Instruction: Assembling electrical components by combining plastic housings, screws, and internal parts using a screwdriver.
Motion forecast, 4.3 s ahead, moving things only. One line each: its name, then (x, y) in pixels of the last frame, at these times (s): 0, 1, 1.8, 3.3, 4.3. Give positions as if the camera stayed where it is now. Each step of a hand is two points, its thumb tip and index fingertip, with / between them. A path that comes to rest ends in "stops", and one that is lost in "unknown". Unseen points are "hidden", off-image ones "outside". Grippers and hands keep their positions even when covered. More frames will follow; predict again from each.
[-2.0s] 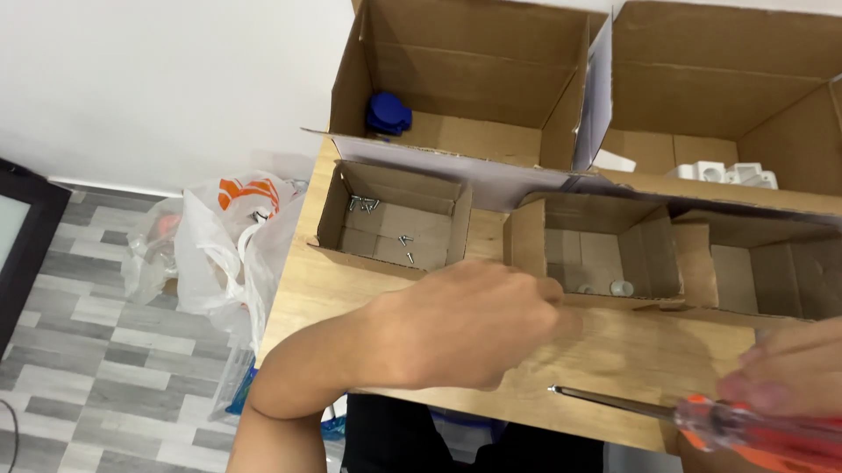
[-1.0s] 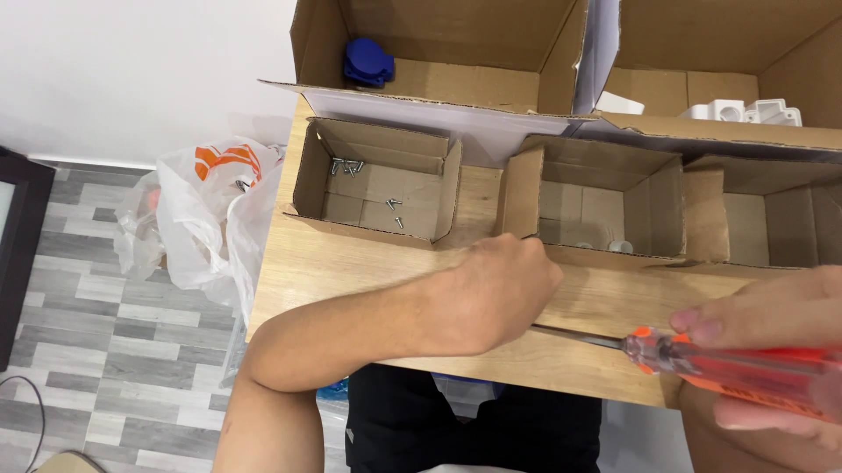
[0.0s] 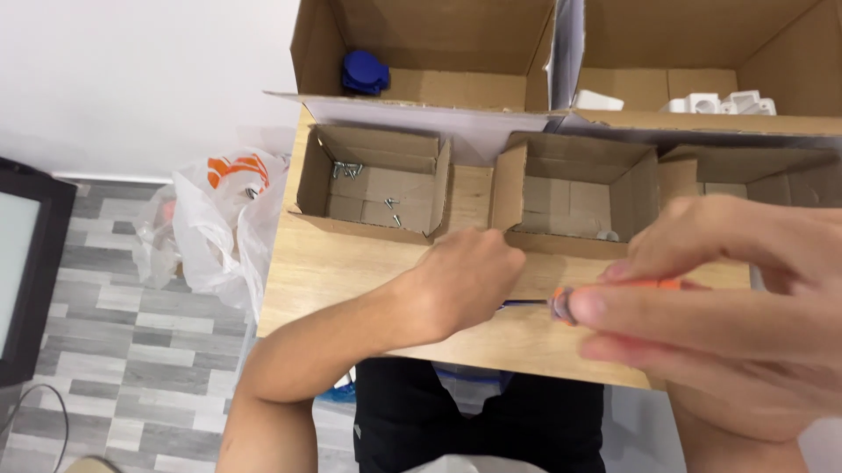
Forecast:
orange-handled screwdriver: (568, 305) (564, 320) (555, 319) (557, 324) (562, 337)
blue-lidded socket with white housing: (501, 306) (477, 305) stops
left hand: (478, 274)/(485, 288) (502, 317)/(503, 280) (502, 315)/(502, 279) (502, 315)/(503, 279) (507, 320)/(504, 277)
right hand: (599, 303)/(569, 322) (555, 360)/(549, 288) (573, 343)/(542, 293) (607, 339)/(552, 277) (635, 347)/(569, 288)

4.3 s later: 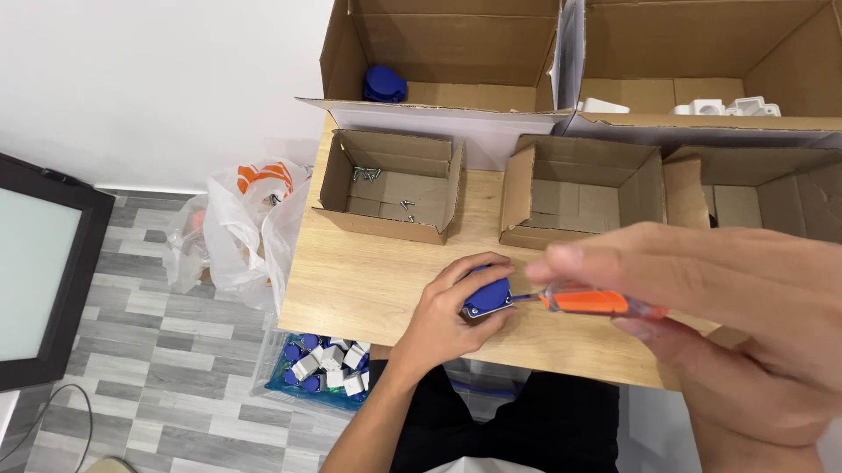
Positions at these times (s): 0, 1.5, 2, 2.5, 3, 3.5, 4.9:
orange-handled screwdriver: (559, 298) (548, 308) (593, 259) (549, 291) (538, 293) (557, 286) (530, 277)
left hand: (516, 311)/(513, 269) (489, 314)/(509, 264) (482, 316)/(506, 265) (485, 315)/(510, 264) (487, 316)/(506, 264) (489, 319)/(507, 267) (477, 322)/(501, 279)
right hand: (627, 309)/(563, 251) (638, 304)/(561, 345) (596, 307)/(533, 279) (567, 310)/(540, 283) (595, 295)/(498, 276) (544, 301)/(553, 192) (524, 247)/(582, 216)

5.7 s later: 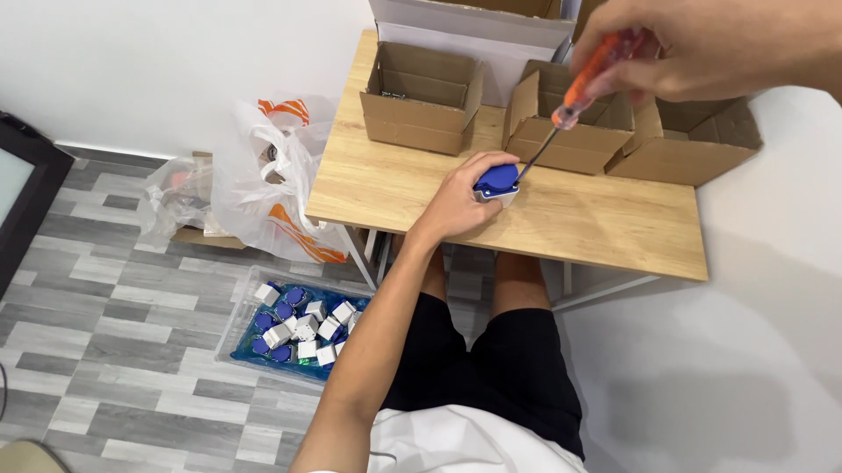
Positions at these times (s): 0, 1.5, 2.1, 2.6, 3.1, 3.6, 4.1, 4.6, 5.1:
orange-handled screwdriver: (567, 114) (579, 123) (568, 135) (572, 125) (562, 123) (570, 114) (548, 111) (578, 111) (690, 144)
blue-lidded socket with white housing: (497, 183) (506, 188) (509, 187) (511, 185) (513, 186) (515, 181) (514, 169) (519, 144) (519, 126)
left hand: (499, 203)/(518, 161) (495, 210)/(521, 165) (498, 207)/(523, 165) (497, 207)/(523, 165) (497, 207)/(522, 165) (496, 205)/(522, 161) (498, 205)/(518, 160) (495, 203)/(518, 162) (515, 198)/(501, 141)
right hand: (598, 77)/(581, 87) (583, 113)/(587, 81) (550, 96)/(643, 94) (588, 100)/(581, 99) (535, 78)/(607, 84) (582, 87)/(582, 76) (527, 98)/(575, 80) (554, 130)/(575, 123) (652, 95)/(701, 116)

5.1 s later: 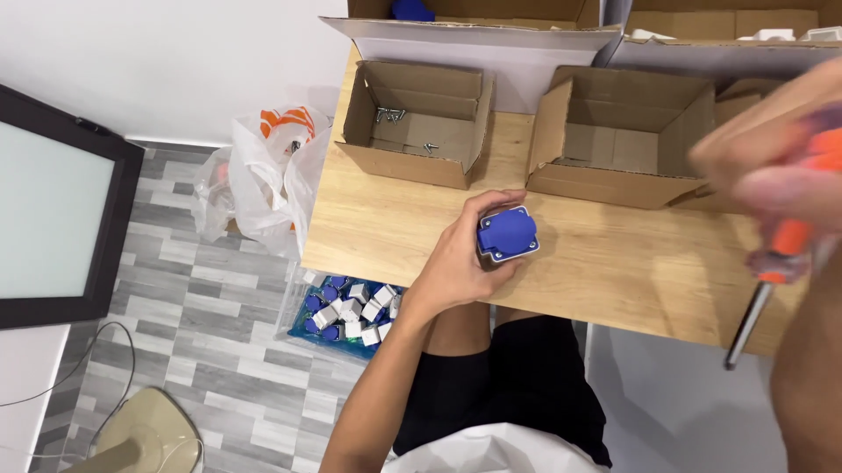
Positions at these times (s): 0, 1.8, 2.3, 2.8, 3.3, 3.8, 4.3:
orange-handled screwdriver: (781, 263) hidden hidden hidden (603, 302) (577, 262) (565, 252)
blue-lidded socket with white housing: (507, 235) (284, 326) (291, 304) stops
left hand: (528, 263)/(511, 194) (247, 340)/(263, 320) (258, 349)/(276, 345) (175, 250)/(181, 244) outside (517, 61)/(483, 43) (540, 67)/(547, 41)

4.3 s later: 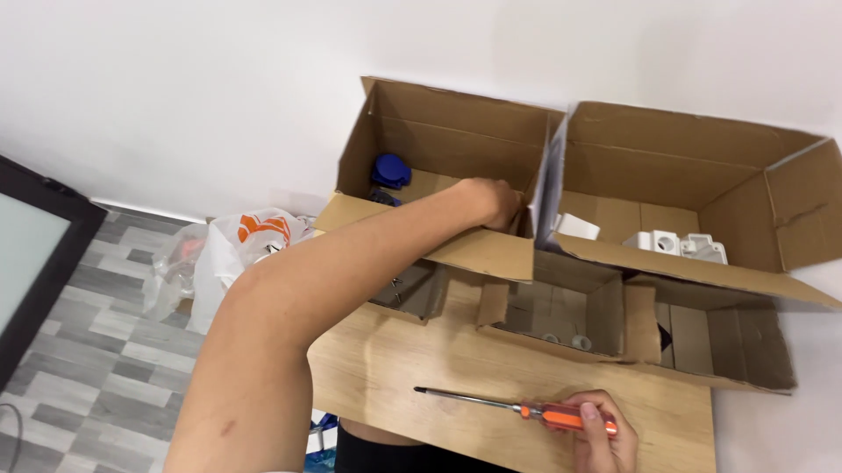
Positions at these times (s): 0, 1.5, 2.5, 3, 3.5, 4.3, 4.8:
orange-handled screwdriver: (524, 410) (473, 362) (476, 353) stops
blue socket insert with black terminal back: hidden (447, 342) (494, 418) (494, 423) (492, 414) (485, 404) (484, 405)
black rubber gasket: (664, 339) (664, 339) (694, 321) (711, 310) (553, 386) (484, 398) (485, 400)
left hand: (506, 229)/(513, 206) (446, 375)/(437, 323) (499, 451)/(480, 435) (496, 453)/(482, 431) (497, 436)/(483, 391) (491, 441)/(476, 379) (487, 437)/(477, 376)
right hand: (586, 405)/(566, 409) (514, 393)/(520, 374) (693, 325)/(675, 323) (720, 332)/(725, 313) (580, 402)/(581, 394) (510, 420)/(502, 406) (508, 412)/(495, 405)

